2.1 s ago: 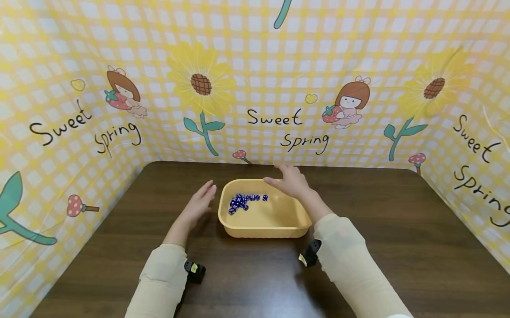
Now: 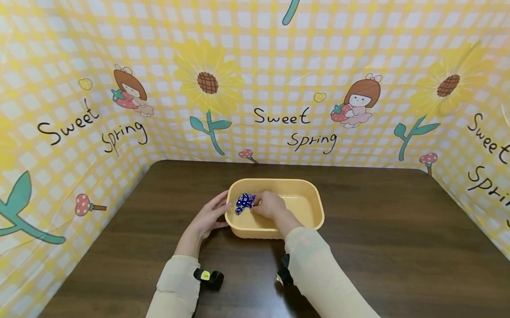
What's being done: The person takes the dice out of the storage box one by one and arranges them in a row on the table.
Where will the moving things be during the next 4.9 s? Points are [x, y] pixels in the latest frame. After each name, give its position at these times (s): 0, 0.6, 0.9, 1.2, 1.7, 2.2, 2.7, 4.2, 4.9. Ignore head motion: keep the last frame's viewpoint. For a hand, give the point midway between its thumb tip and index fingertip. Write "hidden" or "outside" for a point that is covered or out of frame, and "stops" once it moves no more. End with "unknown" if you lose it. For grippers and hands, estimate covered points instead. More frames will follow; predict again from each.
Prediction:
blue die with white pips: [252, 206] [253, 206] [254, 204] [254, 201] [257, 196] [270, 186] [304, 172] [325, 208] hidden
right hand: [245, 208] [245, 207] [245, 205] [246, 201] [250, 196] [261, 186] [294, 173] [315, 208] [314, 211]

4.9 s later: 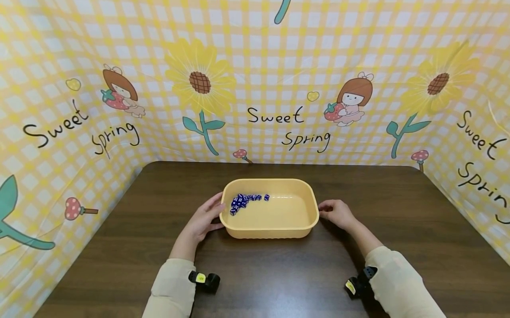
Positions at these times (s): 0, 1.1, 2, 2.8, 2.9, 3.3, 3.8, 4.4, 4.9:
right hand: [309, 210] [323, 194] [301, 169] [271, 178] [269, 179] [261, 185] [256, 192] [258, 196] [256, 200]

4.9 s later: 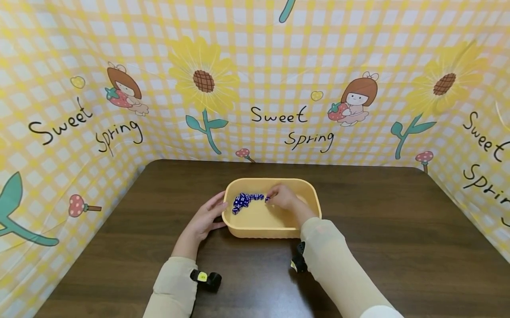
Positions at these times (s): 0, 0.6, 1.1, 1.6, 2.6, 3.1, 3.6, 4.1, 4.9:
blue die with white pips: [268, 199] [267, 199] [267, 196] [267, 187] [310, 171] [327, 186] [326, 202] [325, 209] [324, 211]
right hand: [258, 200] [258, 200] [256, 196] [258, 187] [300, 171] [318, 185] [317, 202] [316, 208] [314, 210]

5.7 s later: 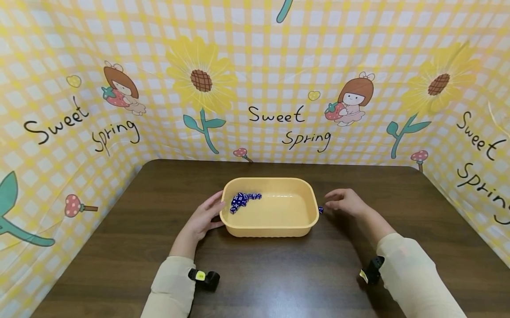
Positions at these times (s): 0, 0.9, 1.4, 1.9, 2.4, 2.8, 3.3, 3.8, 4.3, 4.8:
right hand: [317, 200] [314, 175] [289, 174] [268, 180] [248, 187] [233, 196] [222, 207] [223, 210] [223, 211] [224, 215]

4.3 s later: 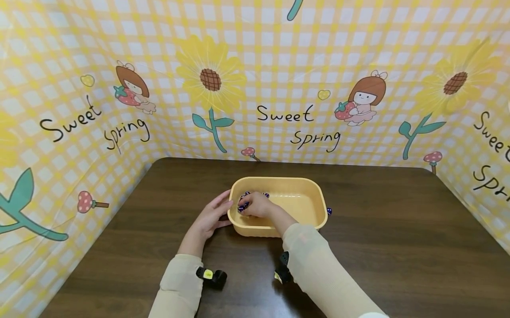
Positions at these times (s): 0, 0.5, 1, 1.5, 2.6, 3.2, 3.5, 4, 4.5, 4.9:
blue die with white pips: [241, 210] [241, 213] [241, 214] [241, 212] [266, 183] [301, 171] [315, 175] [331, 188] [337, 203] [336, 209]
right hand: [231, 209] [232, 214] [233, 213] [232, 211] [257, 183] [290, 171] [305, 175] [321, 188] [328, 203] [327, 209]

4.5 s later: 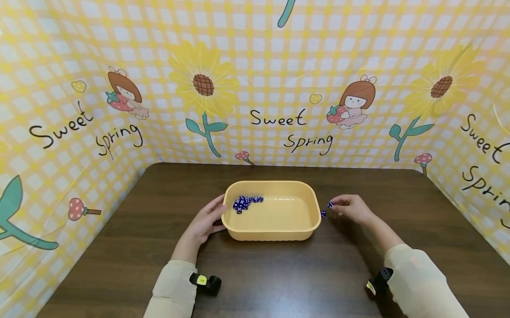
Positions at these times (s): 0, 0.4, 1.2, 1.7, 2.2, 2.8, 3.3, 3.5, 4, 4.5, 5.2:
right hand: [321, 205] [321, 211] [319, 213] [319, 210] [318, 189] [297, 171] [276, 174] [266, 178] [245, 187] [232, 199] [228, 209]

